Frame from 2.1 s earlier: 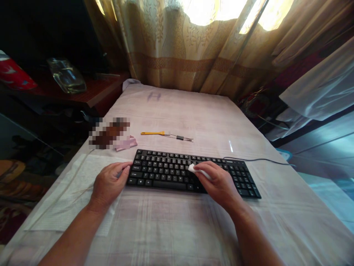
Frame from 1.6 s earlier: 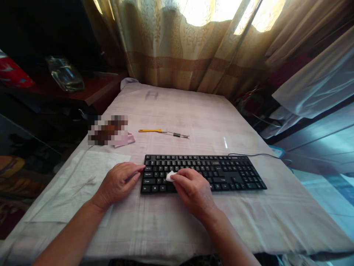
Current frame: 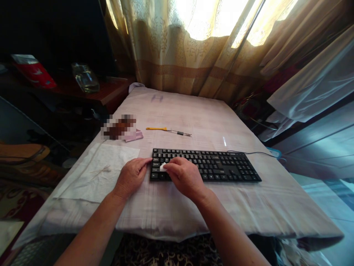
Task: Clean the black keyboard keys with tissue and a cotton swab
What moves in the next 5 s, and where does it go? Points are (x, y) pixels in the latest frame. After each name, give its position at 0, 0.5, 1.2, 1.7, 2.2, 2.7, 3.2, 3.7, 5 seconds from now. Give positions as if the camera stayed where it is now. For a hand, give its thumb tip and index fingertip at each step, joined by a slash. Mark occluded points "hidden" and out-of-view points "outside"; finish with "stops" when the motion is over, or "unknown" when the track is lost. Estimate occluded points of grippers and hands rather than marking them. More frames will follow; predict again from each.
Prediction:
small white tissue wad: (163, 167) (163, 169) (174, 173) (172, 175) (192, 161) (201, 182) hidden hidden (197, 182)
left hand: (144, 165)/(152, 160) (145, 164)/(152, 161) (145, 165)/(151, 160) (157, 180)/(152, 158) (152, 171)/(150, 157) (173, 171)/(175, 167) (174, 170)/(176, 169) (172, 173)/(176, 171) (172, 172)/(174, 173)
right hand: (171, 168)/(166, 168) (166, 170)/(161, 171) (179, 174)/(174, 176) (178, 176)/(172, 177) (198, 164)/(192, 163) (203, 177)/(198, 172) (198, 176)/(195, 176) stops

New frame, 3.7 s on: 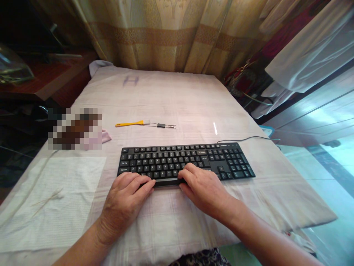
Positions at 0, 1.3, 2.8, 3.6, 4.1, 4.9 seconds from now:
small white tissue wad: hidden (183, 190) hidden (182, 194) (156, 179) (138, 180)
left hand: (149, 187)/(154, 183) (148, 188)/(152, 186) (141, 193)/(145, 184) (145, 192)/(148, 185) (115, 177)/(120, 168) (112, 174)/(120, 166)
right hand: (183, 182)/(181, 182) (184, 183)/(180, 184) (185, 186)/(179, 183) (184, 187)/(178, 182) (154, 172)/(153, 171) (141, 181)/(138, 173)

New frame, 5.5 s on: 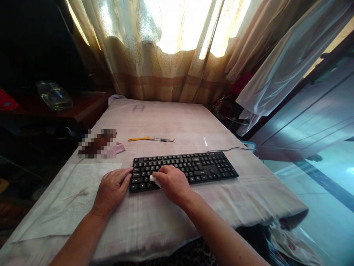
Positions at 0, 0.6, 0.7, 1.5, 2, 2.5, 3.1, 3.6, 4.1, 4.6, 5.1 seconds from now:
black keyboard: (184, 170) (184, 169) (184, 170) (184, 170) (183, 169) (183, 165) (185, 170) (181, 169) (177, 167) (173, 160) (175, 160)
small white tissue wad: (153, 179) (193, 170) (186, 169) (165, 172) (175, 172) (160, 184) (130, 156) (131, 169) (126, 166) (122, 168) (122, 151)
left hand: (130, 175)/(132, 170) (129, 175)/(132, 170) (129, 175)/(132, 170) (129, 175)/(132, 170) (129, 175)/(131, 170) (159, 184)/(159, 176) (126, 159)/(129, 155) (128, 171)/(130, 170) (123, 168)/(124, 167) (120, 167)/(121, 168) (118, 151)/(121, 150)
right hand: (156, 180)/(152, 178) (193, 169)/(189, 167) (188, 168)/(183, 164) (170, 172)/(165, 171) (178, 169)/(178, 170) (163, 180)/(164, 181) (223, 158)/(220, 155) unknown

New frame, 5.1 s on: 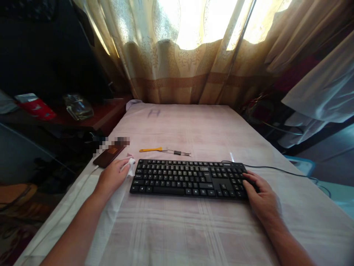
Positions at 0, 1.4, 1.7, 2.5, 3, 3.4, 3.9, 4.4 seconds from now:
small white tissue wad: (132, 163) (144, 184) (158, 186) (172, 184) (196, 190) (215, 193) (192, 194) (164, 188)
left hand: (127, 165)/(131, 161) (138, 190)/(141, 185) (152, 192)/(156, 188) (167, 189)/(168, 187) (189, 195)/(191, 192) (212, 197)/(214, 194) (183, 194)/(190, 193) (157, 187)/(164, 183)

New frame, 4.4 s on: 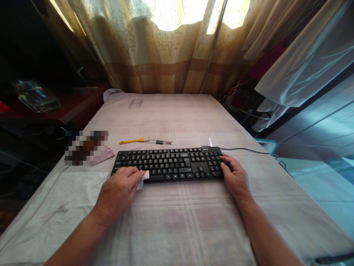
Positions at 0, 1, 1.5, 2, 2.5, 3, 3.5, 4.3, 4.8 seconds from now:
small white tissue wad: (144, 177) (136, 174) (184, 176) (198, 171) (221, 165) (193, 163) (192, 158) (190, 162) (191, 150)
left hand: (136, 177)/(144, 173) (131, 173)/(135, 171) (180, 174)/(179, 177) (192, 170)/(191, 170) (173, 176)/(175, 165) (161, 180)/(160, 164) stops
right hand: (222, 162)/(219, 158) (221, 163)/(218, 158) (222, 163)/(218, 158) (205, 174)/(200, 166) (230, 159)/(235, 159) (194, 165)/(193, 163) (192, 158)/(190, 157) (192, 163)/(191, 166) (194, 151)/(192, 153)

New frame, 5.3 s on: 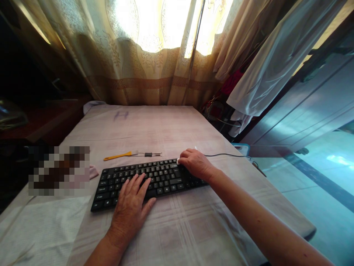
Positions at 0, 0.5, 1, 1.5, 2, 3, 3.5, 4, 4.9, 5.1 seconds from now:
small white tissue wad: (179, 160) (186, 160) (197, 158) (210, 153) (208, 160) (207, 165) (210, 171) (215, 180) (197, 177) (199, 179)
right hand: (182, 163)/(179, 165) (189, 162)/(186, 164) (202, 160)/(198, 161) (213, 153)/(208, 152) (211, 162)/(207, 161) (211, 167)/(207, 169) (216, 173)/(211, 175) (221, 181)/(217, 186) (201, 177)/(198, 180) (203, 180)/(201, 183)

